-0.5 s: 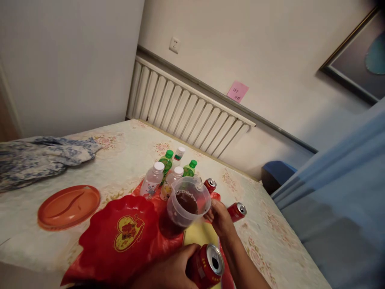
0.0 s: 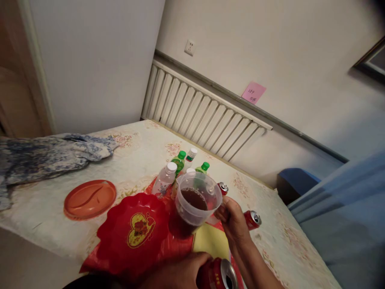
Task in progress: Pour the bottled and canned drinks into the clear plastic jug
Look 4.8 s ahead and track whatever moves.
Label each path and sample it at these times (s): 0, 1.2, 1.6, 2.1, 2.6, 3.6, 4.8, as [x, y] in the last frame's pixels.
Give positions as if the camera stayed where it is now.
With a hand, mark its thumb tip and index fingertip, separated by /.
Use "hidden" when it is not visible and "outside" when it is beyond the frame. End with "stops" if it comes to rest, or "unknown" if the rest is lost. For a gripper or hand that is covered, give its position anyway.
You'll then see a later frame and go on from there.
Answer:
clear plastic jug: [192, 206] outside outside outside [277, 288] stops
right hand: [223, 197]/[228, 211] [344, 269]/outside [327, 274]/outside [315, 265]/outside [310, 261]/outside [306, 255]/[332, 288] [306, 255]/[332, 287]

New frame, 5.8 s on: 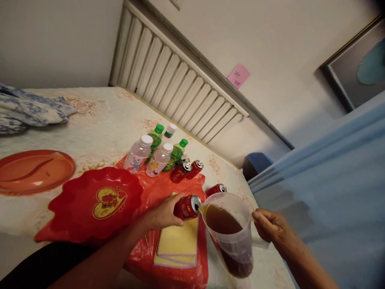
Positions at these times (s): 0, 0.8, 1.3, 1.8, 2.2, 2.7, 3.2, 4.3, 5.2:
clear plastic jug: [229, 234] [227, 234] [226, 231] [229, 209] [203, 188] [174, 177] [172, 182] stops
red drink can: [188, 207] [188, 208] [188, 208] [189, 226] [191, 240] [190, 240] [192, 235] [243, 285] outside
left hand: [182, 224]/[189, 199] [182, 225]/[189, 198] [182, 226]/[190, 200] [181, 249]/[192, 216] [181, 268]/[193, 231] [184, 270]/[191, 233] [189, 263]/[196, 224] outside/[237, 260] outside/[239, 272]
right hand: [251, 211]/[263, 230] [250, 212]/[262, 231] [255, 214]/[263, 236] [261, 203]/[267, 219] [233, 183]/[236, 196] [201, 173]/[202, 183] [206, 183]/[201, 182] outside/[244, 270] outside/[258, 275]

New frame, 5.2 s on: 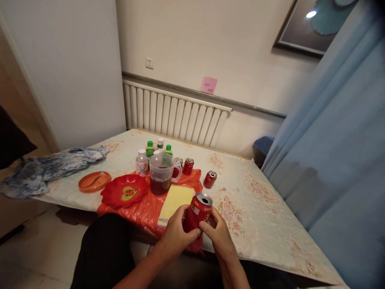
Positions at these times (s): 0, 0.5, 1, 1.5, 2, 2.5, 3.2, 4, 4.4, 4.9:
red drink can: [198, 214] [199, 215] [198, 215] [198, 216] [198, 216] [196, 216] [195, 216] [196, 219] [201, 214] [218, 208]
left hand: [197, 230]/[194, 208] [198, 232]/[199, 209] [199, 230]/[196, 209] [200, 231]/[200, 209] [202, 236]/[199, 209] [198, 233]/[198, 209] [199, 234]/[197, 208] [194, 235]/[198, 209] [199, 227]/[198, 205] [183, 201]/[183, 200]
right hand: [198, 222]/[199, 204] [201, 224]/[202, 203] [197, 225]/[201, 203] [198, 226]/[202, 204] [197, 226]/[204, 204] [196, 226]/[201, 204] [197, 228]/[201, 205] [199, 227]/[200, 205] [199, 223]/[200, 208] [216, 212]/[220, 203]

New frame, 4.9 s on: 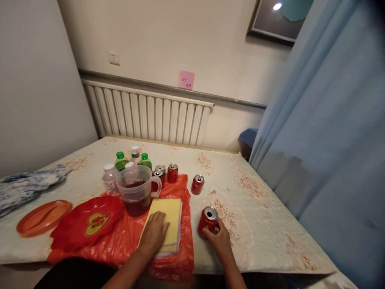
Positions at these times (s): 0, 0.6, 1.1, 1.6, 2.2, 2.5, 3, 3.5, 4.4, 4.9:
red drink can: [208, 222] [207, 205] [207, 205] [207, 205] [207, 205] [207, 205] [207, 205] [209, 198] [207, 186] [207, 187]
right hand: [205, 228]/[210, 214] [205, 211]/[210, 199] [212, 183]/[211, 172] [197, 184]/[193, 178] [193, 181]/[193, 174] [198, 181]/[200, 170] [209, 205]/[206, 192] [211, 198]/[208, 188] [206, 192]/[208, 182] [206, 195]/[207, 189]

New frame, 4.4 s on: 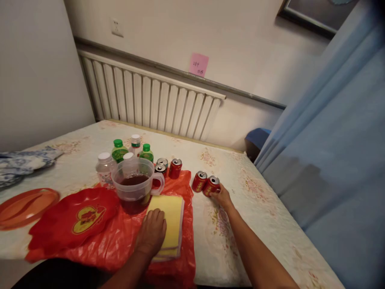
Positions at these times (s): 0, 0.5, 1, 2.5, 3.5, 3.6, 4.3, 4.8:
right hand: [211, 192]/[212, 182] [209, 195]/[211, 189] [208, 194]/[211, 189] [209, 194]/[212, 188] [191, 198]/[187, 190] [190, 198]/[186, 189] [189, 196]/[187, 190] [197, 197]/[193, 189]

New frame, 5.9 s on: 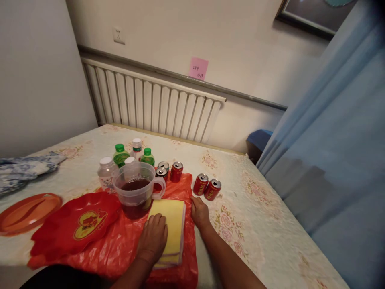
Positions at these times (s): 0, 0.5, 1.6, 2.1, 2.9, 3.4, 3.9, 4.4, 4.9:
right hand: [193, 203]/[189, 197] [194, 203]/[191, 201] [197, 202]/[194, 195] [203, 202]/[198, 196] [193, 195]/[191, 196] [189, 191]/[192, 189] unknown

